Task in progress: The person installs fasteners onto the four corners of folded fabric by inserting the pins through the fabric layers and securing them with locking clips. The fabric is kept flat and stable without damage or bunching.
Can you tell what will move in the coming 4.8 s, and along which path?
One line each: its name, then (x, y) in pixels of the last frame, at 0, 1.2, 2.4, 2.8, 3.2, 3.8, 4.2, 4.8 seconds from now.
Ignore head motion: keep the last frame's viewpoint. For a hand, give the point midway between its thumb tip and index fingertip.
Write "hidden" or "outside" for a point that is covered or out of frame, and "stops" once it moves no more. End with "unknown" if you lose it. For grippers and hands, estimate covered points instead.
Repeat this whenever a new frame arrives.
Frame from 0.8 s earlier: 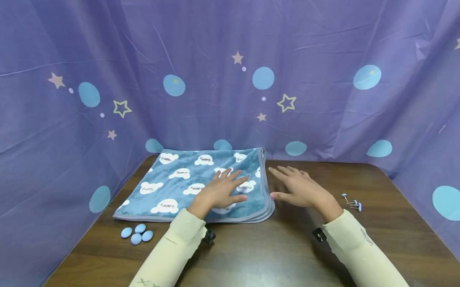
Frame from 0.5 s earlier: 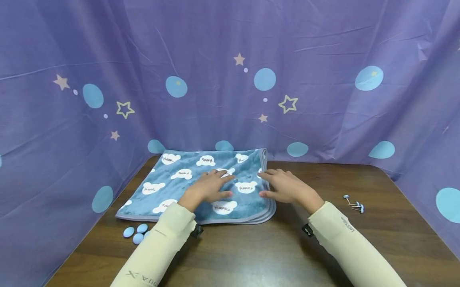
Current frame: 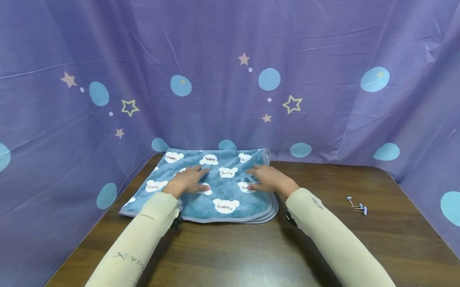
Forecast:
blue bear-print fleece blanket: (204, 185) (215, 184) (248, 186) (257, 187) stops
left hand: (206, 178) (214, 183) (247, 184) (256, 184) (260, 184) (280, 189) (304, 207) (319, 221)
right hand: (241, 180) (246, 185) (280, 189) (290, 190) (295, 190) (307, 180) (329, 188) (340, 198)

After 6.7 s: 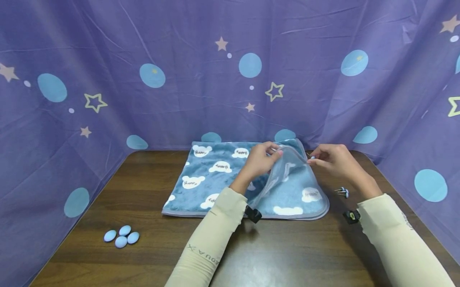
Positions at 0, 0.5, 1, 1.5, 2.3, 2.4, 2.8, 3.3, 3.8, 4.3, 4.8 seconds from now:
blue-headed fastener pin: (310, 158) (293, 158) (286, 155) hidden hidden hidden hidden hidden hidden hidden hidden
left hand: (277, 150) (277, 148) (279, 147) (279, 151) (271, 146) (271, 145) (270, 145) (271, 146) (257, 153) (214, 180) (161, 209)
right hand: (305, 162) (288, 164) (283, 158) (281, 156) (276, 153) (275, 153) (277, 147) stops

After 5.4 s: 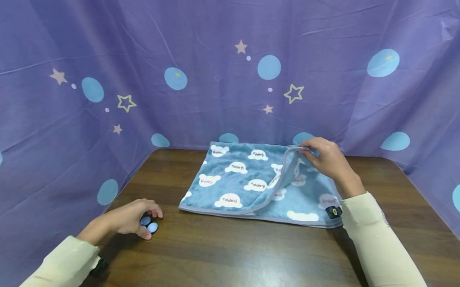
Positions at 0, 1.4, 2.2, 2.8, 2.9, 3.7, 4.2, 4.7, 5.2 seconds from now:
light blue round locking cap: (152, 227) (172, 186) (207, 165) (240, 161) (246, 161) (276, 154) (280, 154) (281, 156) (284, 155)
left hand: (152, 228) (169, 186) (204, 166) (238, 160) (244, 160) (272, 153) (276, 153) (278, 157) (280, 154)
right hand: (295, 151) (295, 152) (293, 155) (289, 157) (288, 158) (282, 164) (282, 164) (283, 162) (285, 162)

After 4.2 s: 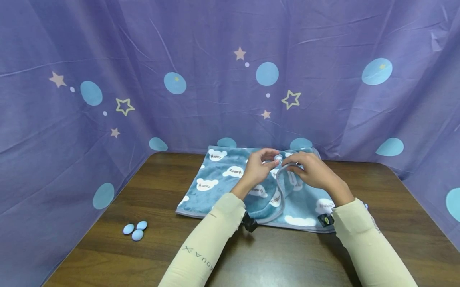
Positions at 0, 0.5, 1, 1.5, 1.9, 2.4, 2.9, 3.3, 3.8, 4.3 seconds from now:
blue-headed fastener pin: hidden hidden hidden hidden (291, 166) (287, 156) (262, 139) (251, 145) (239, 152) (242, 153)
left hand: (274, 157) (275, 161) (278, 158) (284, 165) (281, 166) (277, 158) (252, 144) (234, 153) (230, 160) (231, 155)
right hand: (279, 168) (281, 167) (283, 166) (288, 162) (295, 165) (327, 181) (349, 191) (355, 198) (359, 206) (360, 209)

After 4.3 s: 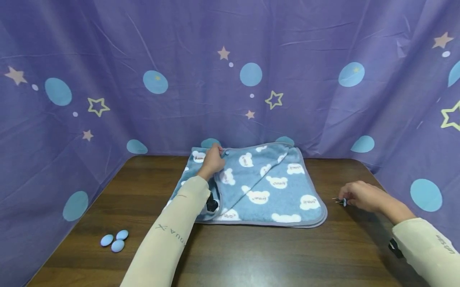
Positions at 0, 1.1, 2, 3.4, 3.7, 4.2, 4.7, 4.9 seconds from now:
blue-headed fastener pin: (340, 199) (335, 194) (330, 191) (318, 172) (307, 172) (295, 168) stops
left hand: (216, 156) (287, 210) (291, 222) (286, 175) (281, 168) (278, 163) (282, 166) (282, 166)
right hand: (340, 203) (333, 200) (322, 192) (314, 176) (304, 175) (292, 172) stops

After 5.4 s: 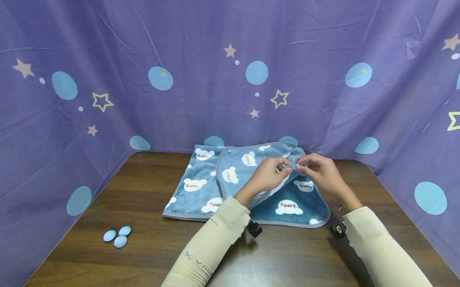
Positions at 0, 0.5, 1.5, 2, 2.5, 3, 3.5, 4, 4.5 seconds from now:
left hand: (287, 167) (287, 169) (282, 164) (280, 169) (282, 170) (279, 167) (275, 164) (235, 180) (181, 193)
right hand: (293, 167) (290, 166) (288, 155) (289, 162) (290, 159) (287, 157) (284, 153) (290, 156) (291, 156)

